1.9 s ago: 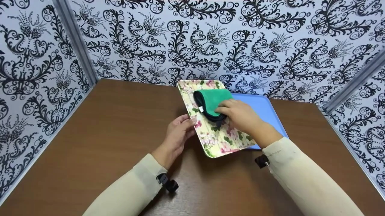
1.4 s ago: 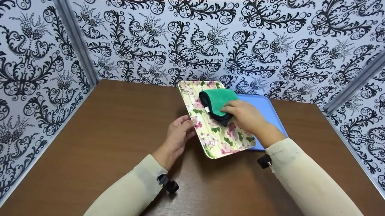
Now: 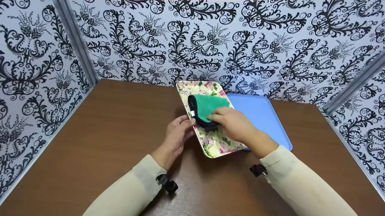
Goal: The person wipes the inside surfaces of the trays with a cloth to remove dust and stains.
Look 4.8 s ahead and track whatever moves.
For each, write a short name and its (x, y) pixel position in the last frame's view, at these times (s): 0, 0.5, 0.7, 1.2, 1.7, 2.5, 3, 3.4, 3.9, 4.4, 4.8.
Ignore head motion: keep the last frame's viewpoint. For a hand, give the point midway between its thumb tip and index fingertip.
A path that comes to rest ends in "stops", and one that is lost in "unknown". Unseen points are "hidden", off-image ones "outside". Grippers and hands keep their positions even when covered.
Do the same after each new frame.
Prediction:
green cloth with black trim: (209, 110) (205, 113) (206, 113) (218, 109) (219, 110) (209, 114) (206, 117) (211, 116) (220, 113) (220, 113) (217, 115)
right hand: (213, 122) (212, 127) (215, 125) (227, 119) (228, 119) (216, 126) (215, 130) (222, 128) (232, 123) (229, 124) (226, 127)

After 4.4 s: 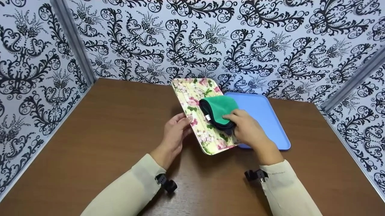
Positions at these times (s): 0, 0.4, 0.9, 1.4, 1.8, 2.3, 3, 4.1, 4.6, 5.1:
floral patterned tray: (209, 115) (208, 115) (207, 115) (205, 114) (205, 113) (205, 113) (204, 112) stops
green cloth with black trim: (219, 112) (215, 113) (205, 118) (206, 120) (212, 118) (218, 114) (218, 117) (210, 126) (217, 122) (224, 118)
right hand: (228, 123) (224, 126) (215, 130) (216, 133) (224, 128) (229, 125) (228, 128) (221, 137) (229, 131) (236, 126)

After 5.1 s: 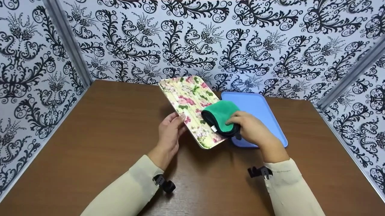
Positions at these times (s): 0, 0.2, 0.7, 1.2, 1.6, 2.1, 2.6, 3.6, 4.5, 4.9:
green cloth with black trim: (221, 118) (224, 116) (222, 120) (210, 126) (205, 127) (209, 119) (213, 111) (201, 108) (197, 105) (204, 100)
right hand: (234, 126) (235, 125) (231, 128) (220, 136) (215, 137) (221, 129) (222, 123) (208, 118) (209, 113) (213, 109)

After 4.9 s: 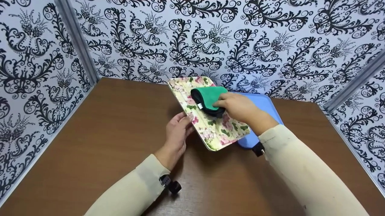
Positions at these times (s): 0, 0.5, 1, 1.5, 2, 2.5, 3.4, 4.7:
floral patterned tray: (209, 112) (210, 113) (209, 113) (209, 113) (213, 114) (208, 111) (202, 113) (198, 113)
green cloth with black trim: (211, 100) (208, 99) (198, 97) (191, 93) (209, 90) (220, 92) (257, 94) (269, 115)
left hand: (194, 115) (194, 116) (193, 116) (194, 116) (195, 116) (191, 115) (181, 111) (177, 110)
right hand: (219, 109) (216, 108) (203, 108) (200, 103) (215, 101) (233, 95) (267, 96) (276, 113)

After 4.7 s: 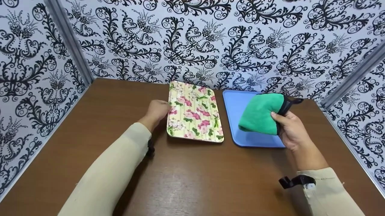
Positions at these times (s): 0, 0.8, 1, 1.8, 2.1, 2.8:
green cloth with black trim: (264, 113) (292, 105) (299, 103) (292, 114) (294, 118) (299, 122)
left hand: (172, 110) (164, 115) stops

